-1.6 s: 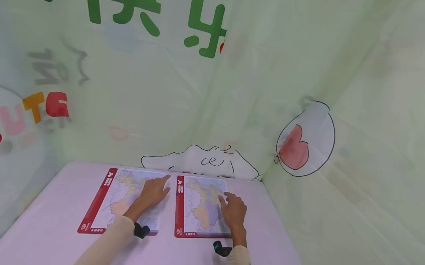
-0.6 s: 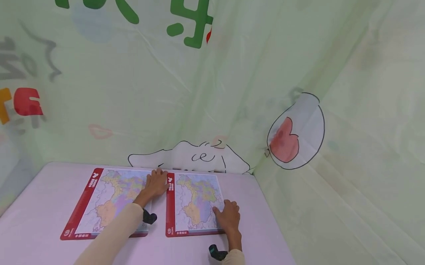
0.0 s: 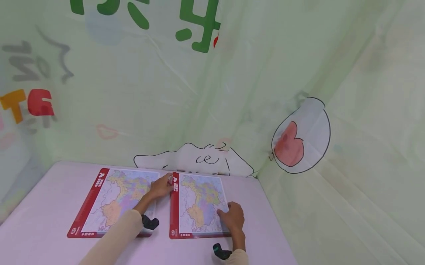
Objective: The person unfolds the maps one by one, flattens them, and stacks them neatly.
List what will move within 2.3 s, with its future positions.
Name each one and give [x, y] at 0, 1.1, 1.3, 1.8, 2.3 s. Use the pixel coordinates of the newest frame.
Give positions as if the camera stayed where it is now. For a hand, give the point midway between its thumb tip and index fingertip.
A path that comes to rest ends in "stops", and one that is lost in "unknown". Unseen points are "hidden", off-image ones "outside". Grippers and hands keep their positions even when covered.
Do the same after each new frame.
red-edged folding map: [199, 205] [199, 203] [197, 202] [192, 201] [189, 197]
left hand: [183, 180] [182, 190] [180, 190] [175, 188] [164, 184]
right hand: [233, 206] [237, 205] [235, 203] [231, 202] [234, 197]

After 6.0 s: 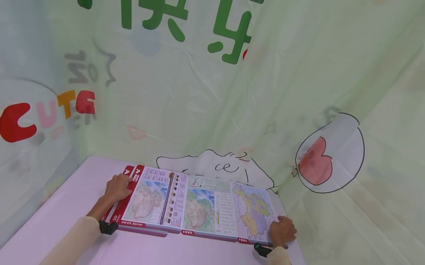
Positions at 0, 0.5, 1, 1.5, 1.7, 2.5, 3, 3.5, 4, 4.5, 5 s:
red-edged folding map: [115, 208] [115, 208] [115, 208] [116, 205] [116, 210] [134, 237] stops
left hand: [142, 185] [140, 176] [140, 173] [141, 176] [141, 179] [139, 187] [138, 191] [136, 194] [132, 196] [119, 229] [122, 228]
right hand: [289, 222] [281, 207] [226, 205] [222, 212] [222, 212] [222, 212] [222, 212] [222, 212] [222, 209] [187, 234] [180, 240]

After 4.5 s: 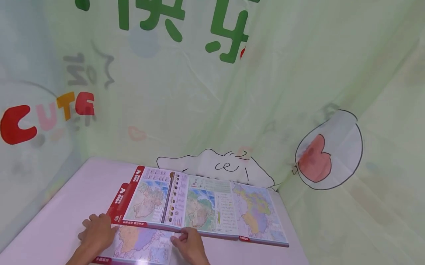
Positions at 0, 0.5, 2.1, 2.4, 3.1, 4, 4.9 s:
red-edged folding map: [136, 235] [136, 235] [141, 228] [145, 229] [156, 234] [168, 209] [172, 197]
right hand: [188, 232] [181, 239] [191, 232] [194, 233] [207, 237] [214, 217] [213, 203]

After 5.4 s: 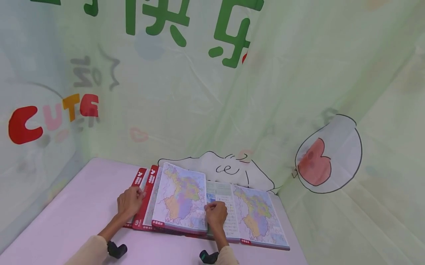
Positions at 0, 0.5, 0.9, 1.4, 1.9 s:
red-edged folding map: [175, 199] [190, 199] [202, 201] [202, 204] [202, 207]
left hand: [153, 194] [146, 191] [141, 190] stops
right hand: [217, 206] [245, 207] [269, 213] [289, 219] [292, 223]

